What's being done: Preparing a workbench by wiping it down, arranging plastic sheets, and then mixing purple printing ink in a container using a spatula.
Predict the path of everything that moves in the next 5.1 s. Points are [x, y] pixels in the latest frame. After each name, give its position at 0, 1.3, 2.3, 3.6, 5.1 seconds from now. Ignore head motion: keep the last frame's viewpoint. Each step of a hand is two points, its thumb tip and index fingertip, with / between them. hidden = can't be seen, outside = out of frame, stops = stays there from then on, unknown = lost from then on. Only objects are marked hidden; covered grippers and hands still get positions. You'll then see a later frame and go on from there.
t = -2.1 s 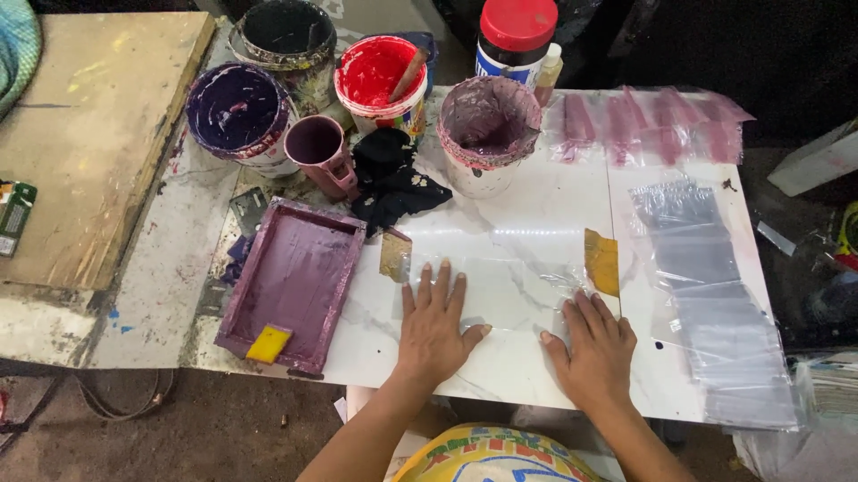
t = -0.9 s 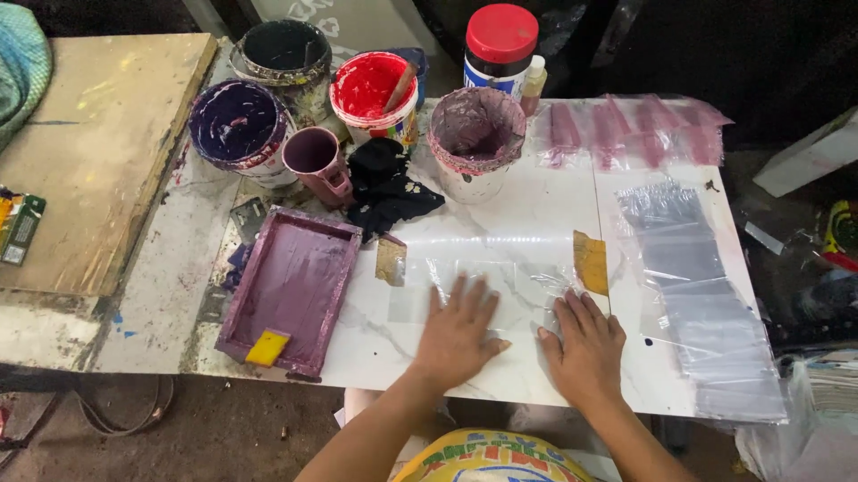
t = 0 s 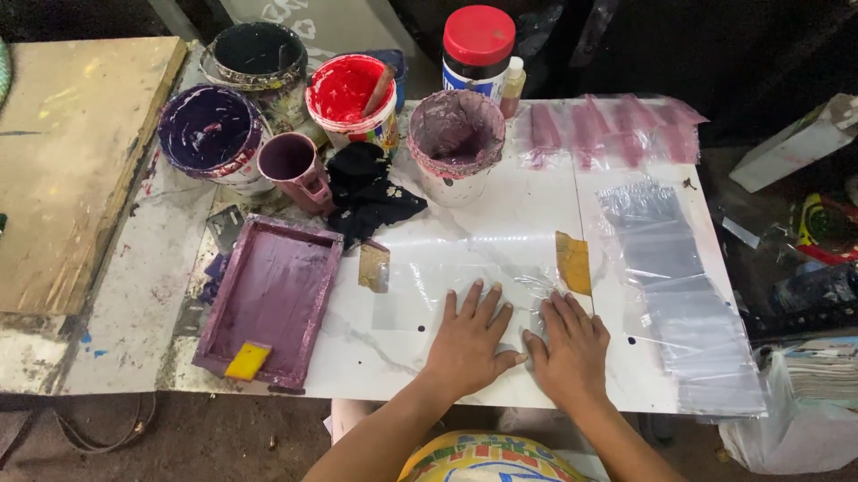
purple-stained screen printing frame with yellow squeegee: [269, 301] [269, 301] [269, 301] [271, 295] [503, 309]
left hand: [523, 353]/[509, 306] [524, 357]/[509, 306] [467, 325]/[458, 288] [210, 304]/[212, 299] [444, 325]/[448, 315]
right hand: [531, 335]/[544, 304] [535, 309]/[534, 279] [531, 308]/[539, 283] [311, 352]/[317, 321] [561, 365]/[557, 330]

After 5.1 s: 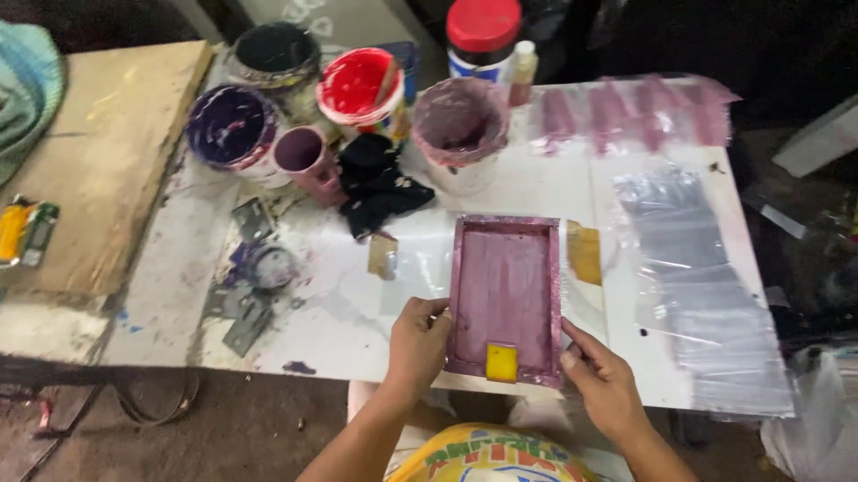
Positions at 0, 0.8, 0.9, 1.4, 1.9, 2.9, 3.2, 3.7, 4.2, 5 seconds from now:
purple-stained screen printing frame with yellow squeegee: [505, 297] [569, 289] [570, 289] [566, 288] [559, 287] [552, 286] stops
left hand: [443, 312]/[450, 303] [511, 309]/[513, 295] [511, 308]/[514, 294] [507, 307]/[512, 295] [501, 308]/[505, 295] [495, 305]/[503, 293] [493, 306]/[500, 294] stops
right hand: [565, 355]/[564, 320] [641, 340]/[636, 317] [642, 339]/[637, 316] [639, 337]/[634, 316] [629, 339]/[628, 314] [617, 337]/[616, 311] stops

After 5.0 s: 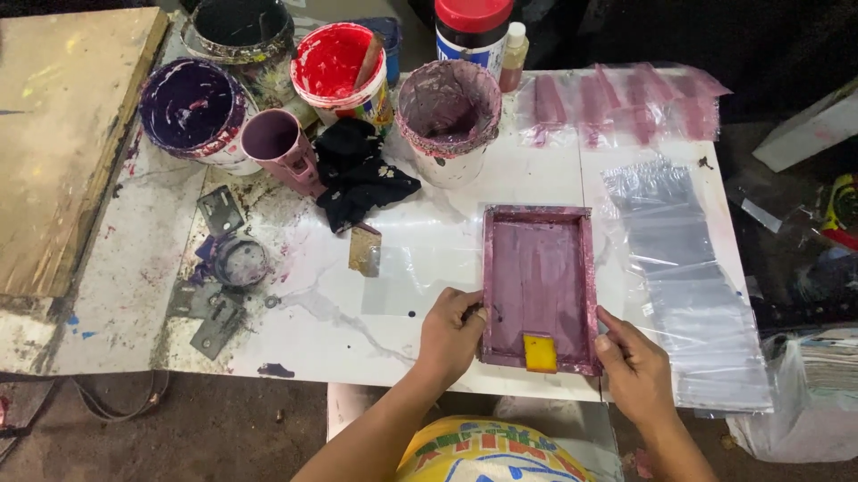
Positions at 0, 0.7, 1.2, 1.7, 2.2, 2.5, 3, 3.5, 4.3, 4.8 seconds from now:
left hand: [481, 309]/[483, 292] [479, 309]/[483, 292] [480, 310]/[482, 292] [481, 310]/[482, 293] [483, 313]/[484, 294] [479, 309]/[484, 293] [481, 311]/[485, 294] [475, 309]/[484, 294] [468, 336]/[481, 321] [472, 336]/[481, 318]

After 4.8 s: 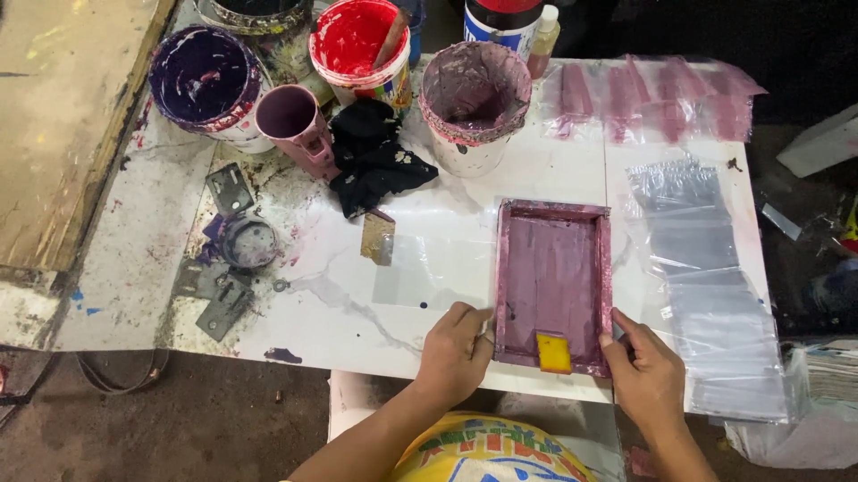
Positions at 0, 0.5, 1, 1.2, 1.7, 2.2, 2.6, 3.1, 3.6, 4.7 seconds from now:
white bucket of mauve ink: [473, 107] [473, 107] [473, 107] [473, 107] [473, 107] [473, 107] [476, 115] [480, 139] [495, 286] [473, 322]
ink-coated mixing spatula: hidden hidden hidden hidden hidden hidden hidden [508, 173] [508, 173] [508, 359]
left hand: [486, 333]/[495, 314] [496, 330]/[504, 310] [493, 339]/[500, 315] [486, 340]/[482, 300] [466, 329]/[460, 292] [425, 198]/[414, 168] [432, 150]/[432, 126] [404, 159]/[417, 151] [405, 258]/[454, 245] [382, 287]/[447, 260]
right hand: [607, 339]/[613, 312] [609, 338]/[613, 307] [631, 340]/[638, 307] [635, 343]/[636, 312] [658, 355]/[655, 325] [566, 260]/[571, 220] [505, 157]/[518, 135] [516, 196]/[514, 163] [516, 336]/[525, 297] [524, 424]/[521, 404]

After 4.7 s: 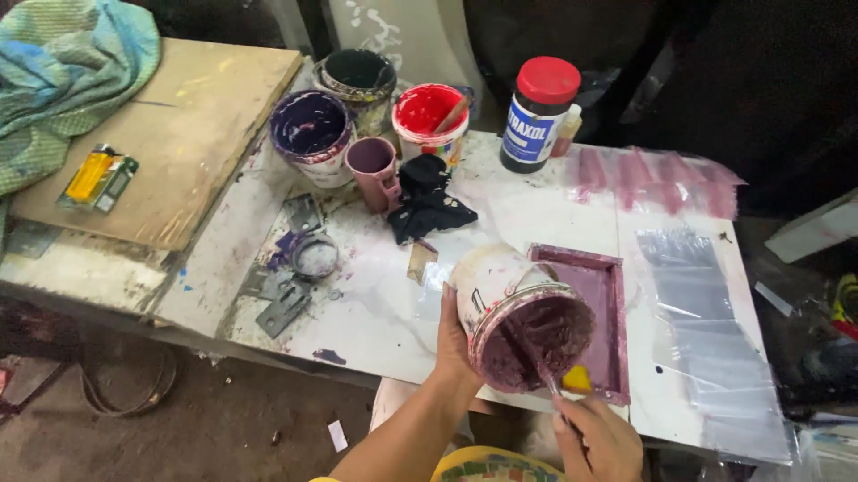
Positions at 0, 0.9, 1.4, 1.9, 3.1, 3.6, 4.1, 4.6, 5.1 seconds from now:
ink-coated mixing spatula: [540, 366] [564, 355] [540, 368] [579, 356] [530, 368] [546, 360] [525, 369] [529, 364] [546, 367]
left hand: [448, 283]/[493, 276] [443, 288]/[484, 289] stops
right hand: [556, 418]/[554, 401] [584, 392]/[576, 376] [560, 390]/[552, 374] [601, 388]/[597, 371] [561, 391]/[551, 376] [587, 408]/[575, 386] [539, 395]/[533, 377] [569, 404]/[560, 391] [564, 397]/[563, 383]

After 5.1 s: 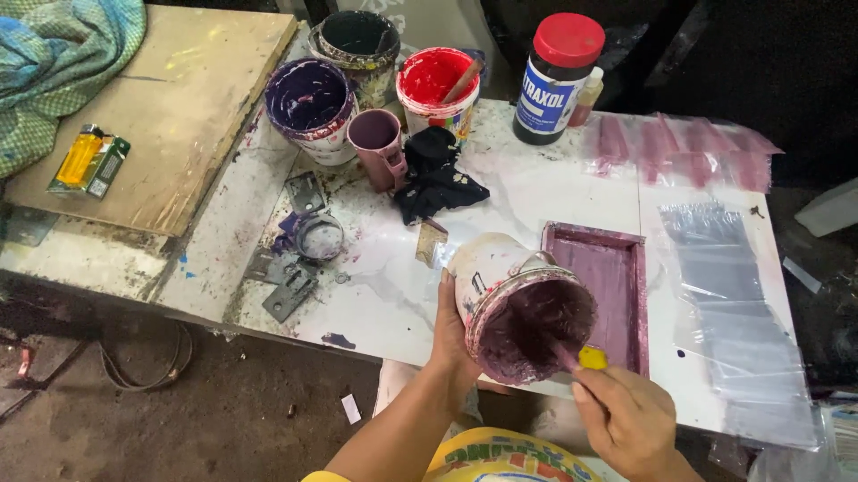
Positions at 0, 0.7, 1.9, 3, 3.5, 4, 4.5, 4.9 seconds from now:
ink-coated mixing spatula: [562, 355] [528, 358] [559, 356] [579, 330] [572, 347] [551, 360] [565, 356] [547, 361]
right hand: [582, 389]/[581, 373] [557, 386]/[552, 372] [578, 377]/[573, 365] [592, 361]/[590, 347] [579, 373]/[576, 358] [569, 381]/[563, 366] [580, 377]/[574, 362] [558, 389]/[552, 378]

